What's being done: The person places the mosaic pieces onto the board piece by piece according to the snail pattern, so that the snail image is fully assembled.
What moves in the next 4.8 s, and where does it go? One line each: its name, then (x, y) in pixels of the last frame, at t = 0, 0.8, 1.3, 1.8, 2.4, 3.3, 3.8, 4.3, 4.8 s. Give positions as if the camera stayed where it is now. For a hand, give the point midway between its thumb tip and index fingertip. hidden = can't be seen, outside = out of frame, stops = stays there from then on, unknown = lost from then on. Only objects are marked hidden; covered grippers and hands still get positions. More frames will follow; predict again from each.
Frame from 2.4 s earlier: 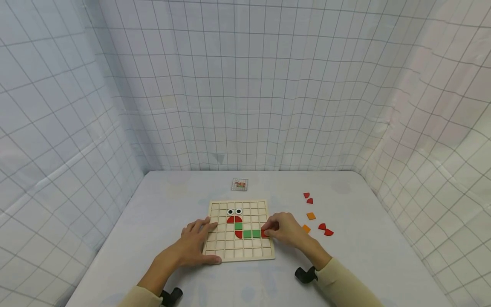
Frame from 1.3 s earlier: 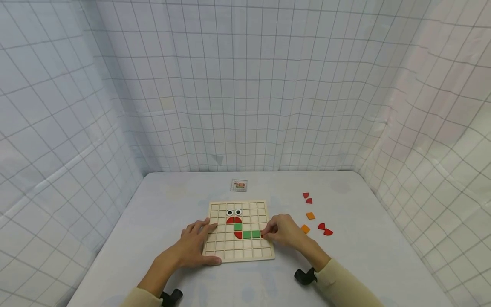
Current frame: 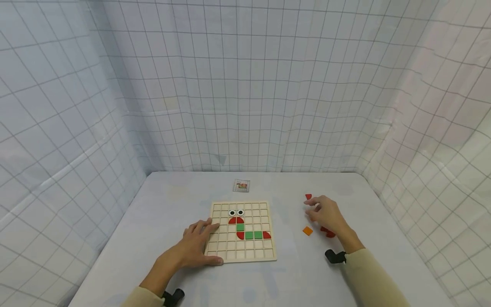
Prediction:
red quarter-circle tile: (308, 196) (308, 198) (306, 200) (304, 201) (294, 200) (259, 210) (249, 217) stops
right hand: (297, 209) (299, 201) (297, 202) (294, 203) (284, 198) (251, 209) (240, 214) stops

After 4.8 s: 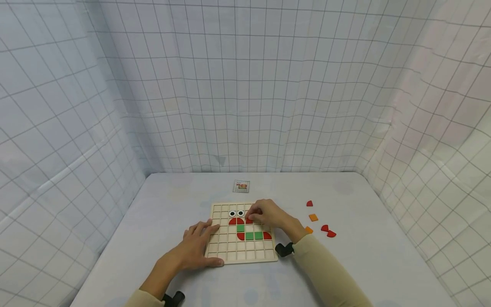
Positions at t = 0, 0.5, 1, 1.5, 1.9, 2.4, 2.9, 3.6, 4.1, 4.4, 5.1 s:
right hand: (239, 218) (239, 218) (240, 219) (240, 220) (243, 217) (258, 210) (280, 206) (301, 204) (300, 205) stops

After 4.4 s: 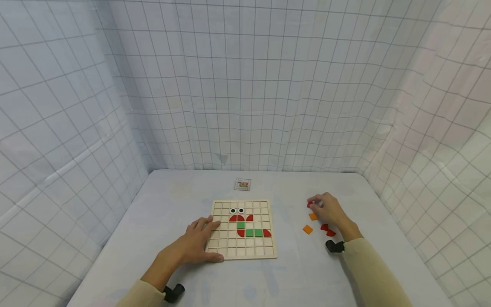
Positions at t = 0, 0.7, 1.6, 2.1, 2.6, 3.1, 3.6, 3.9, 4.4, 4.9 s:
red quarter-circle tile: (310, 205) (309, 206) (299, 205) (279, 212) (260, 220) (250, 226) stops
right hand: (301, 205) (302, 207) (290, 208) (271, 213) (253, 222) (242, 227) stops

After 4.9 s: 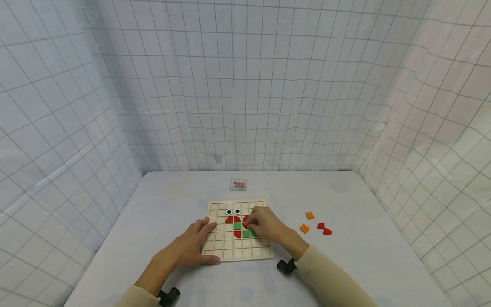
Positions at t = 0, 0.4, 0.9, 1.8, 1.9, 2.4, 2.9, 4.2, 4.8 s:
orange square tile: (305, 229) (305, 229) (305, 229) (305, 229) (305, 229) (302, 227) (292, 222) (260, 217) (256, 217)
right hand: (239, 226) (246, 223) (267, 222) (292, 229) (293, 230) (293, 229) (282, 224) (252, 220) (248, 220)

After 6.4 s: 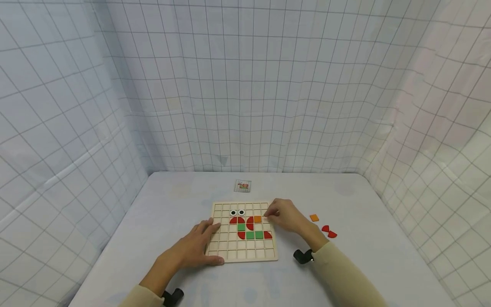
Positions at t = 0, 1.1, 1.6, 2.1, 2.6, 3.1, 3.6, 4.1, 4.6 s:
orange square tile: (315, 217) (315, 217) (315, 218) (314, 220) (308, 221) (292, 219) (273, 223) (262, 227) (260, 226)
right hand: (258, 218) (296, 218) (304, 220) (305, 220) (299, 221) (283, 220) (265, 223) (254, 229) (253, 229)

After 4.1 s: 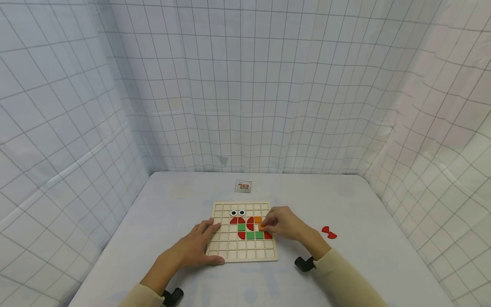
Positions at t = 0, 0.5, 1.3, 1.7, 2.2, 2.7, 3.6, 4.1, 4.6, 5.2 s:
red quarter-circle tile: (325, 229) (325, 229) (325, 229) (325, 229) (325, 229) (325, 229) (325, 229) (324, 228) (319, 224) (309, 220)
right hand: (255, 229) (254, 229) (250, 227) (257, 227) (282, 226) (309, 228) (315, 232) (314, 231) (309, 226) (299, 224)

